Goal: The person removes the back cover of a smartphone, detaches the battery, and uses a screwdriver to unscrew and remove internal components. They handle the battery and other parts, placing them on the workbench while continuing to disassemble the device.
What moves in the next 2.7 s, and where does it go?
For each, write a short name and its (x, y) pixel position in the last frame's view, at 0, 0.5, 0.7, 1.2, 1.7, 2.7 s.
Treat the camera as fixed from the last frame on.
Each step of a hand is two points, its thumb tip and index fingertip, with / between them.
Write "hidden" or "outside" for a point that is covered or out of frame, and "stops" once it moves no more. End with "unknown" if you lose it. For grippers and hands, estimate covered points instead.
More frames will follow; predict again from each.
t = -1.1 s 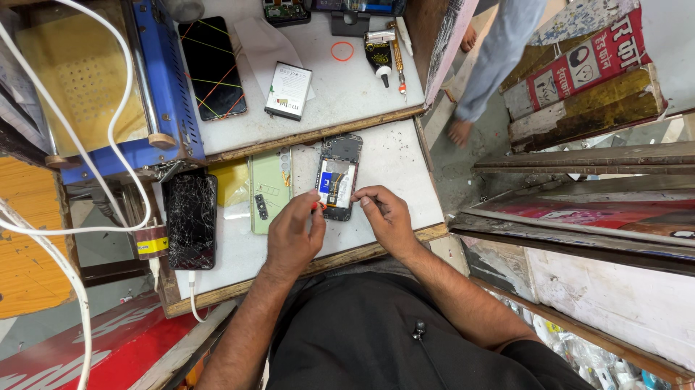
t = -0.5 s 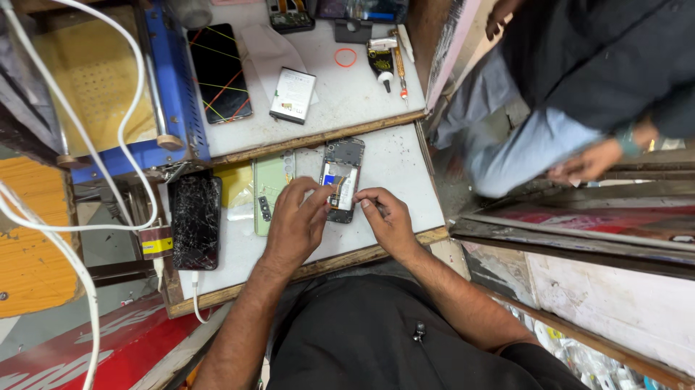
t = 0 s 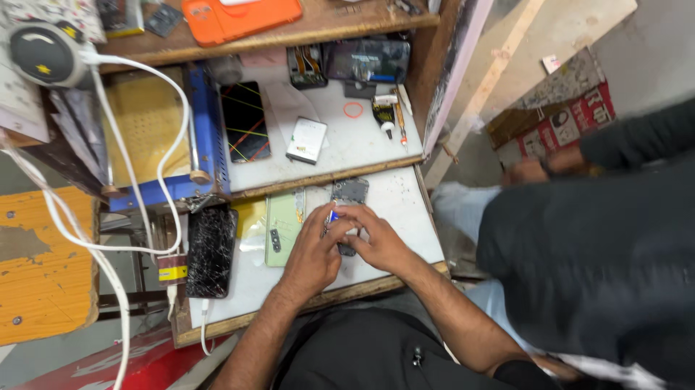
left hand: (331, 249)/(351, 221) (327, 253)/(344, 223) (328, 252)/(343, 224) (330, 255)/(342, 232) (332, 256)/(341, 231) (327, 245)/(337, 224)
right hand: (347, 237)/(339, 210) (335, 243)/(328, 208) (335, 242)/(327, 210) (333, 246)/(325, 213) (335, 245)/(324, 215) (334, 234)/(323, 216)

